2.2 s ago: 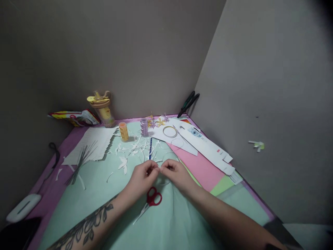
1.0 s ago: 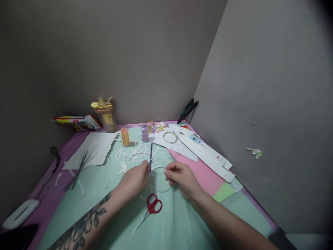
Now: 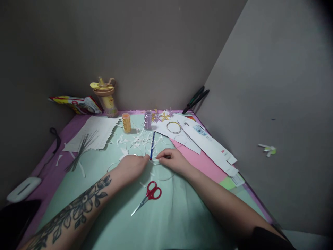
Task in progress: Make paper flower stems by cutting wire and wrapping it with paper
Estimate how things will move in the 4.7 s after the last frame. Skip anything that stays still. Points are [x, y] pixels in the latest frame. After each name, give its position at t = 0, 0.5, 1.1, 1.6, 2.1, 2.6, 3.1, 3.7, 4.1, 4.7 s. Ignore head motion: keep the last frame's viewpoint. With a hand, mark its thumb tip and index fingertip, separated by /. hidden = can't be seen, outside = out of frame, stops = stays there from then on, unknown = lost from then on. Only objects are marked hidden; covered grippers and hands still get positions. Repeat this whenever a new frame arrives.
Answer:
narrow white paper strip: [155, 160] [155, 161] [160, 155] hidden hidden hidden hidden [160, 155] stops
left hand: [142, 163]/[145, 164] [142, 164]/[146, 165] [151, 149]/[151, 152] [146, 146]/[146, 146] [146, 146]/[146, 147] [148, 147]/[149, 149] [147, 147]/[148, 149] [151, 154]/[153, 154] [152, 151]/[152, 153] [152, 152]/[151, 154]
right hand: [160, 160]/[156, 159] [160, 160]/[157, 162] [165, 148]/[165, 151] [171, 143]/[166, 143] [169, 149]/[167, 147] [169, 150]/[169, 152] [169, 150]/[168, 149] [166, 153]/[165, 154] stops

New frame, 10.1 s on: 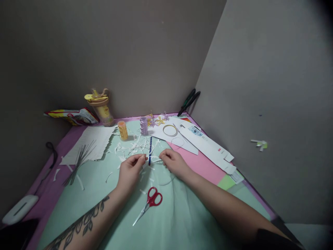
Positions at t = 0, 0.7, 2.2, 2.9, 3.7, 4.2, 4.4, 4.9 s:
left hand: [146, 157]/[146, 156] [146, 158]/[147, 157] [149, 156]/[149, 156] [146, 157]/[147, 157] [151, 162]/[153, 162] [147, 157]/[147, 156] stops
right hand: [162, 156]/[160, 159] [162, 156]/[163, 160] [167, 146]/[161, 150] [167, 151]/[162, 150] [158, 158]/[158, 159] [162, 155]/[162, 156] [162, 155]/[163, 158] [161, 155]/[160, 153]

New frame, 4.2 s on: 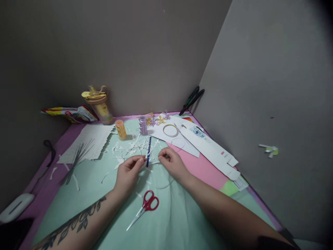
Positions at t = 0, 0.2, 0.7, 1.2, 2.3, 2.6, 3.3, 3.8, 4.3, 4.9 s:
narrow white paper strip: [153, 161] [153, 161] [153, 159] [155, 159] [152, 167] stops
thin wire piece: [152, 158] [152, 159] [151, 158] [153, 156] [150, 168] stops
left hand: [144, 159]/[145, 158] [145, 160]/[146, 159] [143, 160]/[144, 159] [143, 161]/[144, 162] [147, 170]/[149, 175] [147, 173]/[151, 177] [146, 171]/[148, 176] [148, 171]/[150, 175] [147, 168]/[147, 172] [145, 170]/[147, 174]
right hand: [160, 157]/[160, 158] [161, 158]/[161, 161] [159, 157]/[159, 155] [163, 154]/[164, 157] [158, 169]/[159, 171] [158, 170]/[159, 173] [157, 167]/[156, 168] [156, 171]/[155, 173] [158, 166]/[157, 169] [157, 166]/[155, 168]

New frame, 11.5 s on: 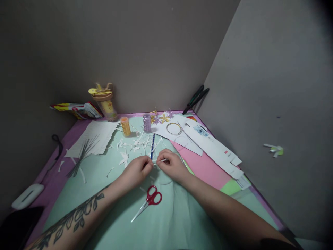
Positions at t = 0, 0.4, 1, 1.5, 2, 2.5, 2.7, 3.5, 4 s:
right hand: [159, 162]/[158, 165] [159, 164]/[158, 165] [162, 161]/[161, 163] [161, 159]/[160, 157] [164, 159]/[163, 161] [160, 162]/[160, 164] stops

